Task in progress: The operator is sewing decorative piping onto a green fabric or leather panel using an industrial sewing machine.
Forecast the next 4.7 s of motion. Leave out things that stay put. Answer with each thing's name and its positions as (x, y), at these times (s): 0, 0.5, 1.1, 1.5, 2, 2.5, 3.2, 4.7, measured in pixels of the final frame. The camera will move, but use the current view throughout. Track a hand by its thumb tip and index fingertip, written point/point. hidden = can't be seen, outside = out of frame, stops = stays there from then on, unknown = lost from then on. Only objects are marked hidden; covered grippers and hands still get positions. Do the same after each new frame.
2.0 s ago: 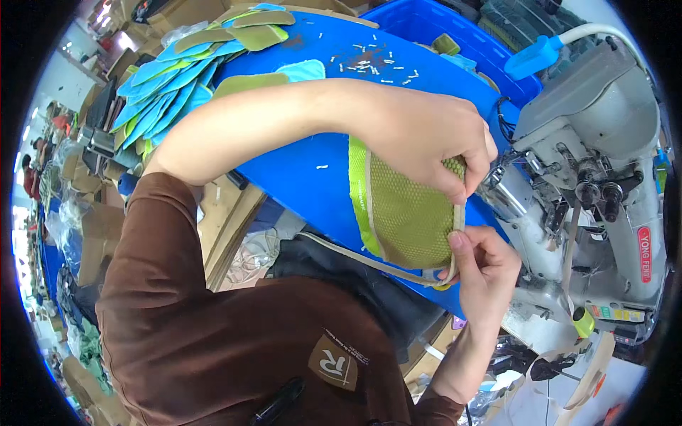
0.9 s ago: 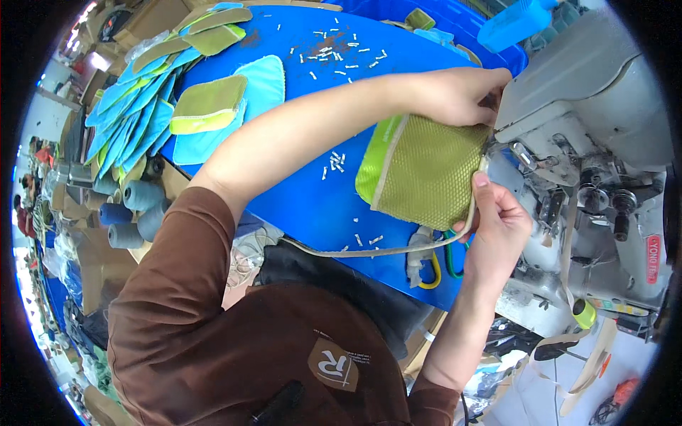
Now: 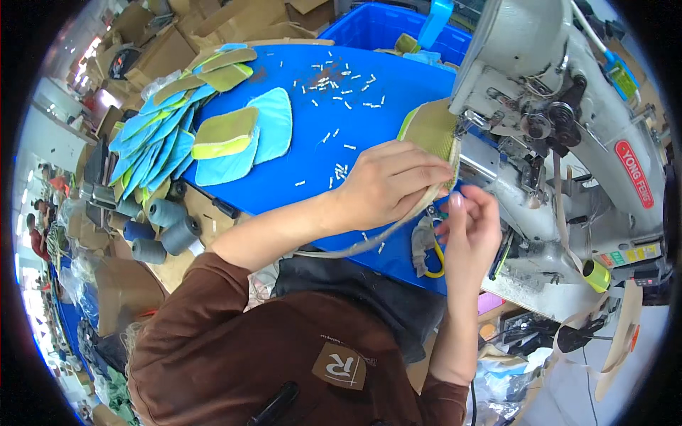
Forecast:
green mesh fabric panel: (428, 136) (424, 134) (433, 126) (438, 120) (433, 130) (430, 131) (434, 126) hidden
beige piping strip: (384, 235) (390, 237) (382, 211) (378, 217) (379, 215) (381, 222) (383, 216) hidden
left hand: (439, 197)/(450, 178) (433, 198)/(445, 184) (425, 168)/(434, 150) (428, 177)/(443, 166) (432, 173)/(446, 162) (432, 178)/(447, 171) (434, 175)/(444, 166) unknown
right hand: (457, 196)/(456, 195) (442, 176)/(440, 178) (414, 169)/(412, 178) (421, 171)/(421, 173) (447, 164)/(440, 168) (451, 166)/(442, 172) (445, 167)/(438, 168) (364, 247)/(368, 251)

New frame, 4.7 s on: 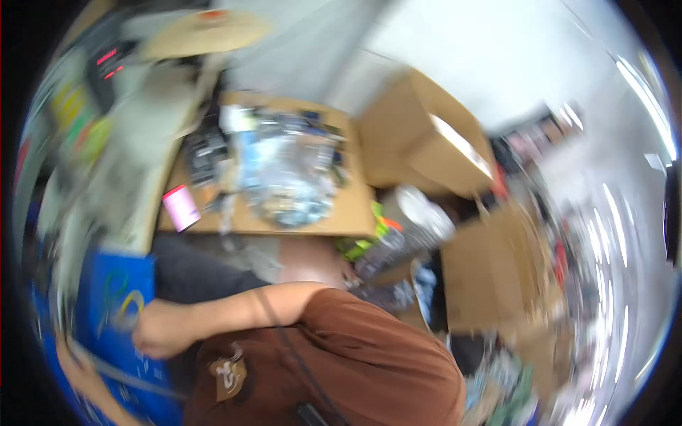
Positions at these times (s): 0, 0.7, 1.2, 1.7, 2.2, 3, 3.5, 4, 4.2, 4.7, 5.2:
green mesh fabric panel: hidden (65, 309) (65, 309) (67, 310) (66, 306) (114, 321) (106, 314) (69, 309) (67, 306) stops
right hand: (150, 353)/(154, 348) (92, 298)/(94, 297) (90, 311)/(95, 311) (95, 311)/(96, 311) (92, 304)/(95, 307) (88, 298)/(89, 303) (85, 295)/(89, 298) (87, 293)/(89, 296) (87, 293)/(89, 296) (82, 292)/(85, 296) (85, 299)/(88, 303)

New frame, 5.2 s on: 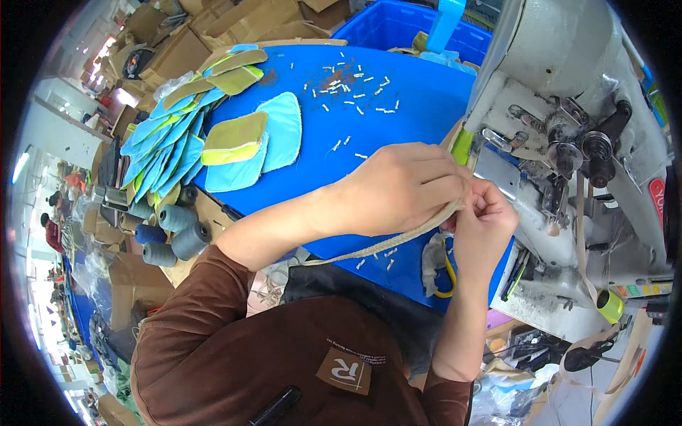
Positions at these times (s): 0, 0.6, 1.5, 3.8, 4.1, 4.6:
green mesh fabric panel: (458, 145) (453, 136) (449, 141) (450, 132) (449, 134) (445, 138)
beige piping strip: (392, 242) (386, 229) (393, 230) (389, 228) (384, 233) (390, 236)
left hand: (450, 199)/(467, 188) (439, 187)/(456, 179) (443, 197)/(462, 180) (439, 188)/(455, 177) (438, 194)/(457, 185) (442, 198)/(459, 187)
right hand: (457, 182)/(452, 185) (430, 183)/(435, 192) (451, 183)/(444, 187) (429, 186)/(434, 191) (436, 188)/(437, 190) (448, 190)/(442, 195)

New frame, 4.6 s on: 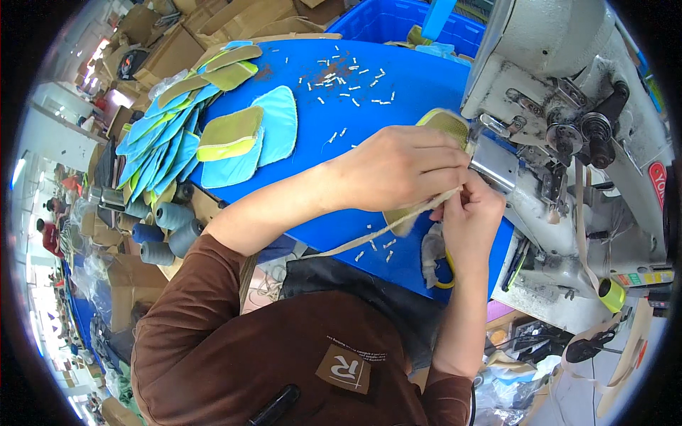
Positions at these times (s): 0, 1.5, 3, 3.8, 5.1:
green mesh fabric panel: (443, 128) (433, 141) (436, 150) (443, 157) (439, 161)
beige piping strip: (389, 227) (398, 240) (462, 173) (427, 165) (442, 161)
scissors with green and yellow handles: hidden hidden (500, 252) (479, 265) (463, 247)
left hand: (441, 187)/(459, 176) (450, 197)/(460, 183) (459, 188)/(461, 204) (448, 165)/(444, 180) (467, 173)/(457, 194)
right hand: (446, 180)/(441, 185) (454, 188)/(449, 200) (501, 287)/(506, 272) (468, 299)/(462, 284) (506, 266)/(437, 268)

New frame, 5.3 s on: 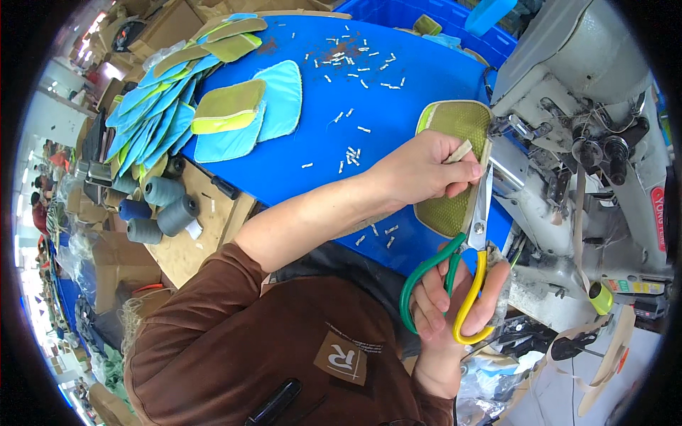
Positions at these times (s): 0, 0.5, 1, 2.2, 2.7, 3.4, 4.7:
green mesh fabric panel: (454, 149) (462, 166) (457, 122) (446, 189) (451, 184) (447, 190) (455, 192)
beige piping strip: (459, 152) hidden hidden (328, 210) (324, 214) (352, 216) (469, 145)
scissors with green and yellow handles: (474, 243) (498, 265) (501, 251) (538, 212) (531, 256) (450, 257) (450, 257)
left hand: (480, 171)/(473, 184) (485, 174)/(468, 149) (477, 173)/(469, 161) (480, 160)/(488, 156) (467, 159)/(467, 150) (476, 163)/(461, 175) (480, 163)/(468, 153)
right hand: (510, 259)/(444, 257) (519, 290)/(462, 273) (500, 279)/(487, 269) (528, 258)/(559, 231) (512, 285)/(539, 271) (475, 179)/(489, 155) (481, 182)/(479, 178)

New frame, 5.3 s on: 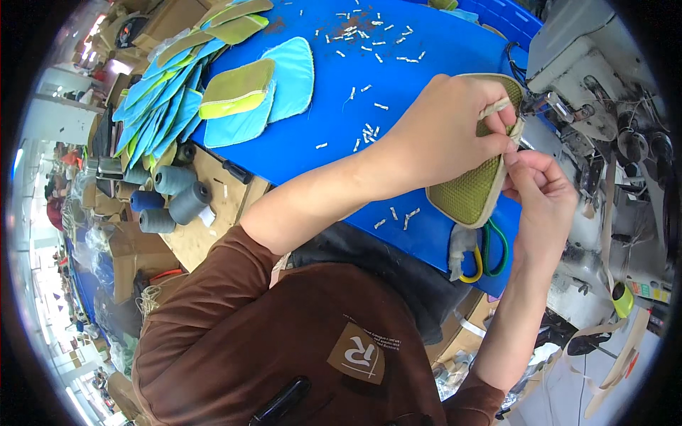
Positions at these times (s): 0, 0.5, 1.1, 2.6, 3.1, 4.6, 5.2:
green mesh fabric panel: (473, 175) (477, 179) (476, 180) (469, 174) (473, 155) (489, 99) (492, 95)
beige piping strip: (493, 109) (490, 122) (485, 134) (366, 198) (347, 206) (345, 192) (344, 194)
left hand: (507, 142)/(504, 121) (507, 144)/(496, 148) (504, 139)/(487, 142) (505, 153)/(493, 158) (505, 160)/(517, 140) (485, 158)/(513, 139) (484, 155)/(515, 140)

